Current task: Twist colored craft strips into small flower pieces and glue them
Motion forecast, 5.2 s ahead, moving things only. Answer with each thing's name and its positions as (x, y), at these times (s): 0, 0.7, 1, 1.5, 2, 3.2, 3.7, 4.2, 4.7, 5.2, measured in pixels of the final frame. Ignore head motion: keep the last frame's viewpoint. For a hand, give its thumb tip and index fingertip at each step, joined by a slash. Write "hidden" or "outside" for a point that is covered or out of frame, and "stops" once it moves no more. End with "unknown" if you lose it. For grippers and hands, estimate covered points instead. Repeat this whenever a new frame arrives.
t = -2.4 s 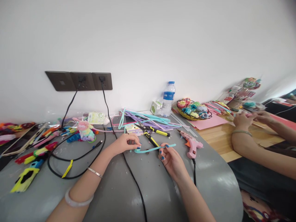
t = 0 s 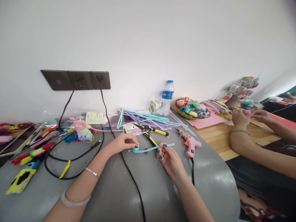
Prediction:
teal pipe cleaner flower piece: (143, 151) (143, 151) (143, 151) (143, 151) (142, 151) (143, 151) (143, 151) (143, 151) (143, 151) (135, 142)
left hand: (139, 146)/(138, 147) (139, 147)/(138, 147) (139, 147)/(138, 147) (139, 147)/(138, 147) (138, 147)/(137, 147) (139, 147)/(138, 147) (139, 147)/(138, 147) (139, 147)/(138, 146) (137, 144)/(139, 144) (131, 133)/(132, 132)
right hand: (164, 144)/(160, 146) (164, 144)/(160, 145) (164, 144)/(160, 145) (164, 145)/(160, 146) (164, 144)/(160, 145) (164, 144)/(160, 145) (164, 144)/(160, 145) (164, 144)/(160, 146) (164, 144)/(160, 145) (170, 141)/(163, 140)

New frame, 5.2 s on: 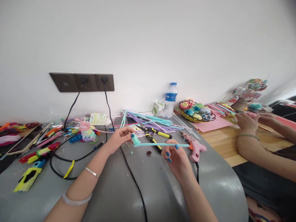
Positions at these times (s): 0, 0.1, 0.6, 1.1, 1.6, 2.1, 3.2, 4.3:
teal pipe cleaner flower piece: (139, 144) (137, 141) (124, 127) (126, 128) (127, 130) (127, 126) (122, 122) (122, 123)
left hand: (135, 134)/(135, 134) (134, 133)/(135, 132) (124, 124)/(125, 126) (124, 126)/(124, 126) (125, 127)/(125, 128) (124, 128)/(122, 124) (122, 124)/(115, 125) (120, 126)/(117, 126)
right hand: (174, 144)/(166, 143) (172, 139)/(164, 136) (135, 117)/(129, 114) (133, 119)/(125, 115) (133, 120)/(125, 118) (132, 120)/(128, 121) (130, 126)/(130, 127) (127, 127)/(125, 128)

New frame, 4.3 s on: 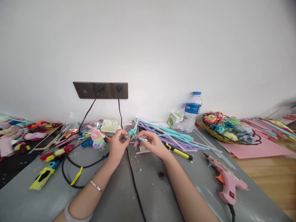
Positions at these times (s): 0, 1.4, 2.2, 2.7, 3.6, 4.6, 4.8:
teal pipe cleaner flower piece: (132, 134) (142, 140) (140, 136) (143, 144) (141, 141) stops
left hand: (130, 137)/(127, 137) (140, 141)/(137, 140) (136, 137)/(136, 136) (139, 142)/(141, 141) (137, 140)/(139, 139) (138, 144)/(134, 141) (138, 143)/(133, 141)
right hand: (138, 140)/(135, 140) (146, 134)/(145, 135) (144, 131)/(142, 133) (143, 134)/(140, 134) (142, 137)/(144, 138) (143, 134)/(145, 135) (143, 134)/(144, 135)

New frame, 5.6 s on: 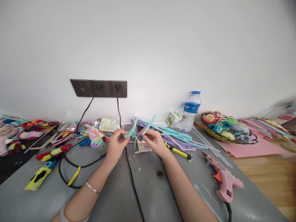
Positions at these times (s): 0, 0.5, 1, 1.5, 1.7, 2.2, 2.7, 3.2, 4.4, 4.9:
teal pipe cleaner flower piece: (133, 133) (141, 144) (141, 143) (140, 142) (140, 141) (131, 133) (137, 140) (141, 144) (130, 133) (139, 145)
left hand: (130, 137)/(128, 136) (136, 146)/(138, 145) (138, 147)/(135, 145) (136, 145)/(133, 145) (134, 143)/(133, 146) (128, 136)/(127, 135) (134, 143)/(135, 142) (137, 146)/(137, 143) (130, 136)/(126, 135) (136, 146)/(137, 145)
right hand: (140, 136)/(137, 137) (140, 136)/(139, 138) (141, 136)/(143, 136) (141, 135)/(142, 136) (142, 134)/(143, 135) (138, 136)/(139, 136) (139, 136)/(137, 137) (141, 137)/(143, 135) (136, 138)/(137, 140) (137, 140)/(139, 141)

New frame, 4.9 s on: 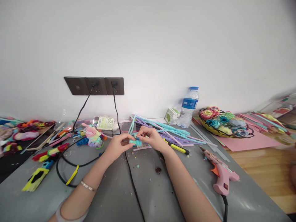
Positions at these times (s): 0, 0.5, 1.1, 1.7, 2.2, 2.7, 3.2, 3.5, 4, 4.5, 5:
teal pipe cleaner flower piece: (137, 142) (139, 142) (132, 131) (133, 132) (131, 132) (133, 136) (132, 132) (130, 133) (130, 132) (131, 134) (135, 139)
left hand: (134, 144)/(135, 142) (137, 144)/(134, 140) (131, 133)/(128, 135) (134, 135)/(132, 131) (130, 134)/(130, 134) (132, 134)/(133, 137) (133, 136)/(131, 132) (133, 137)/(131, 132) (133, 136)/(131, 134) (134, 140)/(131, 134) (137, 144)/(134, 137)
right hand: (135, 137)/(137, 139) (139, 137)/(138, 139) (135, 136)/(134, 134) (133, 134)/(137, 135) (136, 134)/(135, 128) (136, 135)/(134, 132) (134, 135)/(138, 133) (133, 135)/(136, 135) (137, 135)/(136, 133) (137, 136)/(137, 137) (220, 172)/(227, 187)

